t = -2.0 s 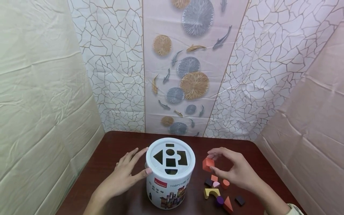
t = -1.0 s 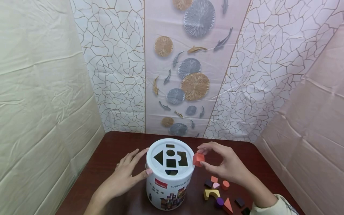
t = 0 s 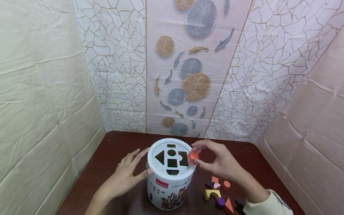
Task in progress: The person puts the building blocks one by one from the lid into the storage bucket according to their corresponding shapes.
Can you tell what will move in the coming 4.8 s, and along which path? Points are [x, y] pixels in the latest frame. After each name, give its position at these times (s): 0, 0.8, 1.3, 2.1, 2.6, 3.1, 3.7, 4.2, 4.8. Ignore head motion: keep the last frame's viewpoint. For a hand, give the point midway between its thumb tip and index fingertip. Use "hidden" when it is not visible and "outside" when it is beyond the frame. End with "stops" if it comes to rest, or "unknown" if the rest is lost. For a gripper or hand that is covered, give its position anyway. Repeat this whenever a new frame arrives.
red-orange cube block: [193, 158] [186, 157] [181, 157] [175, 159] [172, 162] hidden hidden hidden hidden
right hand: [197, 154] [191, 152] [184, 152] [177, 155] [176, 157] [178, 158] [190, 159] [201, 160] [212, 167]

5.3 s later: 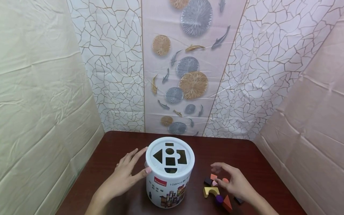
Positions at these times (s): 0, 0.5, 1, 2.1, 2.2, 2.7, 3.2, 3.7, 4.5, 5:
purple cylinder block: [219, 199] [219, 199] [219, 199] [219, 198] [219, 198] [219, 188] [218, 181] [212, 171] [197, 157] [188, 153]
right hand: [216, 172] [221, 175] [222, 181] [218, 194] [219, 193] [219, 184] [218, 176] [213, 167] [198, 154] [190, 149]

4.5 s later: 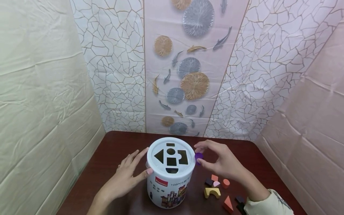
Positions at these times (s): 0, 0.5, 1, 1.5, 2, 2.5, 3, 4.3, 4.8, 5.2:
purple cylinder block: [199, 158] [190, 153] [178, 149] [173, 147] hidden hidden hidden hidden hidden hidden
right hand: [199, 154] [191, 149] [180, 145] [173, 144] [172, 146] [192, 147] [208, 155] [218, 180] [217, 183] [216, 182]

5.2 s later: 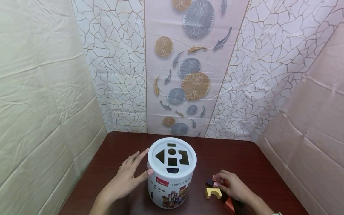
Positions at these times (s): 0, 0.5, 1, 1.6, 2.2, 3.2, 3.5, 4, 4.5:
pink semicircle block: [217, 184] [217, 184] [218, 181] [218, 179] [216, 179] [214, 174] [213, 171] [209, 164] [202, 161]
right hand: [217, 182] [217, 182] [218, 179] [218, 178] [217, 179] [214, 174] [214, 170] [211, 162] [206, 158]

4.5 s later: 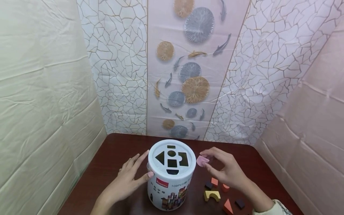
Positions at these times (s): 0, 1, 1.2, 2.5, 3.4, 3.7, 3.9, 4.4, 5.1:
pink semicircle block: [202, 161] [174, 165] [173, 166] hidden hidden hidden hidden hidden hidden
right hand: [205, 159] [179, 163] [177, 164] [202, 167] [218, 181] [220, 191] [219, 194] [218, 196] [211, 196]

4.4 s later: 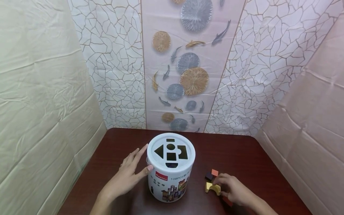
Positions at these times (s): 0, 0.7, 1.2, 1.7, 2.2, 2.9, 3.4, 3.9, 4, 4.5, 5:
yellow arch block: [213, 188] [212, 189] [212, 188] [216, 183] [216, 174] [213, 161] [209, 155] [203, 151] [202, 151] [195, 150] [191, 149]
right hand: [218, 189] [211, 189] [211, 189] [214, 182] [217, 174] [215, 161] [211, 154] [204, 151] [203, 150] [197, 148] [193, 147]

